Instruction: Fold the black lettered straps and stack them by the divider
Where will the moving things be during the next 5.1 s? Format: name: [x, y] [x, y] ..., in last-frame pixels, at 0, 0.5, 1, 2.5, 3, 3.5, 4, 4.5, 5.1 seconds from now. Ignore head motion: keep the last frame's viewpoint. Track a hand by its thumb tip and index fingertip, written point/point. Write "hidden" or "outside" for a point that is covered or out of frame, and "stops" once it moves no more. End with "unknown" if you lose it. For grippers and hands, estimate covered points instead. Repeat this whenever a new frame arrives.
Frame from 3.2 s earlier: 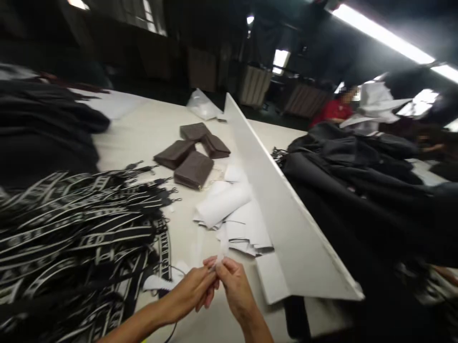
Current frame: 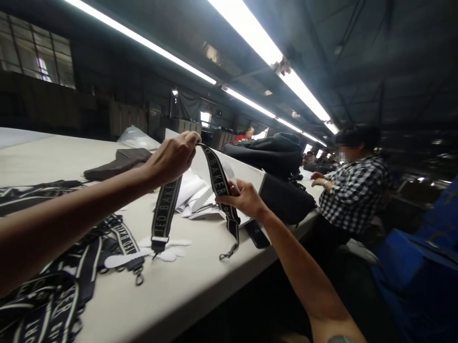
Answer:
black lettered strap with clips: [208, 162] [215, 180] [227, 188] [202, 184] [237, 224] [220, 216] [205, 204] [201, 235] [220, 228]
white paper tie strip: [233, 188] [223, 183] hidden [232, 217] [230, 211] [227, 206] [225, 201] [220, 221] [238, 219]
left hand: [195, 149]/[202, 145] [219, 139]/[219, 135] [241, 149]/[241, 144] unknown
right hand: [220, 198]/[226, 195] [215, 194]/[222, 183] [219, 199]/[220, 200] [220, 247]/[213, 237] [237, 208]/[237, 211] [226, 205]/[222, 217] [214, 208]/[214, 211] [202, 232]/[200, 227] [222, 216]/[218, 217]

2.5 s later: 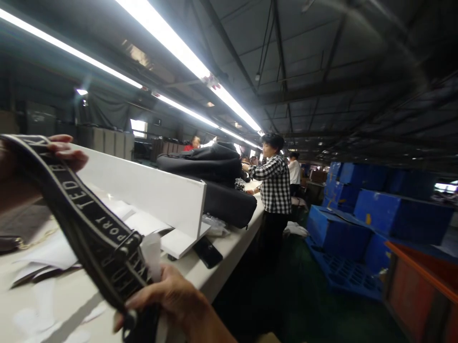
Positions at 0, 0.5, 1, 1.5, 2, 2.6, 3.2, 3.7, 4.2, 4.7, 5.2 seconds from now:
black lettered strap with clips: [89, 224] [159, 262] [134, 260] [107, 250] [100, 302] [137, 276] [35, 309] outside [10, 337] [11, 338] outside
white paper tie strip: [152, 255] [148, 248] [145, 241] [142, 234] [138, 264] [167, 252] [115, 272] [61, 294] [55, 318] [21, 314] outside
right hand: [122, 315]/[120, 297] [155, 241]/[160, 243] [137, 242]/[137, 259] [120, 252]/[126, 255] [99, 298]/[102, 288] [139, 257]/[136, 260] [120, 264]/[113, 291] [58, 289]/[69, 298] [49, 295]/[57, 302] [35, 313]/[49, 321] [25, 319]/[28, 329]

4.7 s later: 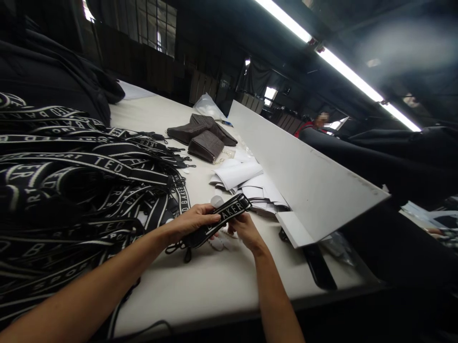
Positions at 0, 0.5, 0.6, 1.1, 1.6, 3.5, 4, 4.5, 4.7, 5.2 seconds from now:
black lettered strap with clips: [217, 219] [213, 216] [214, 215] [205, 219] [206, 227] hidden hidden [201, 231] stops
white paper tie strip: [220, 208] [214, 204] [213, 204] [218, 222] [210, 216] hidden hidden [208, 211] stops
left hand: [223, 216]/[224, 215] [220, 213]/[220, 211] [220, 212]/[219, 214] [213, 218]/[210, 222] [217, 223]/[212, 227] unknown
right hand: [226, 214]/[226, 222] [222, 213]/[219, 217] [220, 213]/[218, 217] [217, 217]/[216, 219] [213, 216]/[210, 219] unknown

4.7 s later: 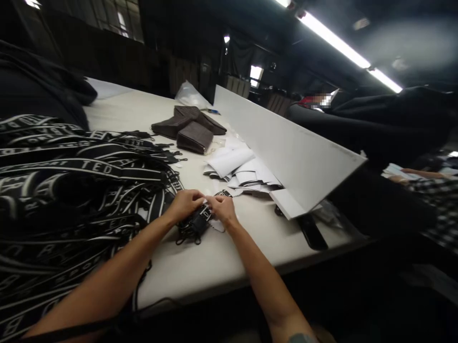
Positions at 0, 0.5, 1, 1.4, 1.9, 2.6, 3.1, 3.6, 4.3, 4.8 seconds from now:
black lettered strap with clips: [200, 217] [198, 214] [198, 207] [226, 199] [276, 222] stops
black lettered strap with clips: hidden hidden hidden hidden hidden [127, 179] [147, 182] [154, 112] hidden [433, 130]
white paper tie strip: [205, 198] [206, 197] [202, 194] [215, 193] [262, 214] stops
white paper tie strip: hidden hidden hidden hidden [217, 198] [210, 183] [217, 187] [241, 156] hidden [418, 162]
left hand: [205, 199]/[206, 201] [203, 192]/[205, 193] [201, 188]/[198, 188] [206, 188]/[205, 186] [171, 179]/[169, 176] [124, 181]/[127, 173] [136, 197]/[139, 187] [135, 95]/[149, 87] unknown
right hand: [206, 196]/[207, 206] [208, 193]/[211, 204] [207, 192]/[212, 204] [228, 188]/[224, 188] [226, 198]/[223, 196] [211, 184]/[212, 186] [217, 188]/[219, 195] [227, 157]/[222, 155] unknown

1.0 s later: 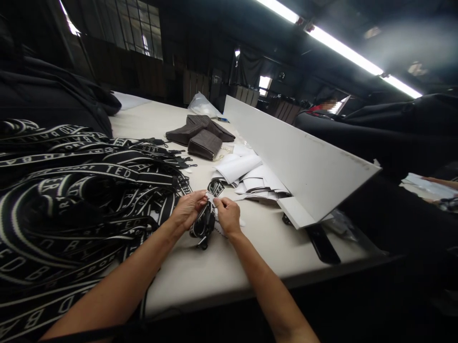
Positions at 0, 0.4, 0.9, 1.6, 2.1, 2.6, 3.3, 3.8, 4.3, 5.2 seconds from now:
black lettered strap with clips: [208, 212] [234, 205] [284, 230] stops
black lettered strap with clips: hidden hidden hidden [145, 182] [161, 185] [173, 123] outside [449, 142] [412, 156] [389, 198]
white paper tie strip: [210, 198] [223, 198] [270, 222] [270, 222] [270, 222] [270, 222] [270, 222] [270, 222] [270, 222] hidden
white paper tie strip: hidden hidden [225, 203] [219, 188] [225, 192] [250, 163] hidden [432, 174] [382, 266] [375, 219]
left hand: [210, 193]/[207, 193] [215, 193]/[214, 191] [182, 183]/[181, 180] [141, 183]/[144, 176] [151, 199]/[154, 190] [159, 109]/[170, 102] unknown
right hand: [216, 197]/[220, 209] [236, 194]/[232, 194] [233, 204]/[231, 201] [220, 189]/[221, 191] [225, 194]/[227, 201] [236, 164]/[231, 162] unknown

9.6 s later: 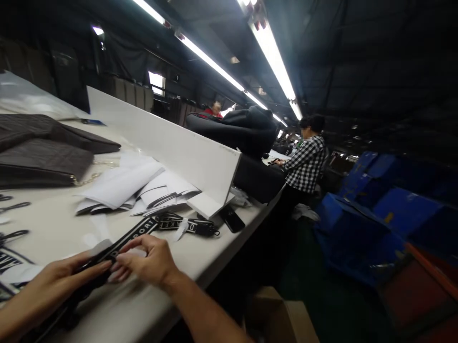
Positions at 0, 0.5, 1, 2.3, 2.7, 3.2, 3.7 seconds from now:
black lettered strap with clips: [107, 257] [72, 288] [84, 288] [87, 300] [83, 304] [87, 303] [74, 295]
white paper tie strip: [131, 257] [90, 259] [95, 255] [103, 257] [97, 260] [99, 260] [84, 263]
right hand: [108, 264]/[118, 253] [100, 257]/[97, 259] [99, 256]/[104, 256] [111, 256]/[104, 256] [101, 259]/[107, 255] [100, 256]/[106, 272] [93, 256]/[103, 263]

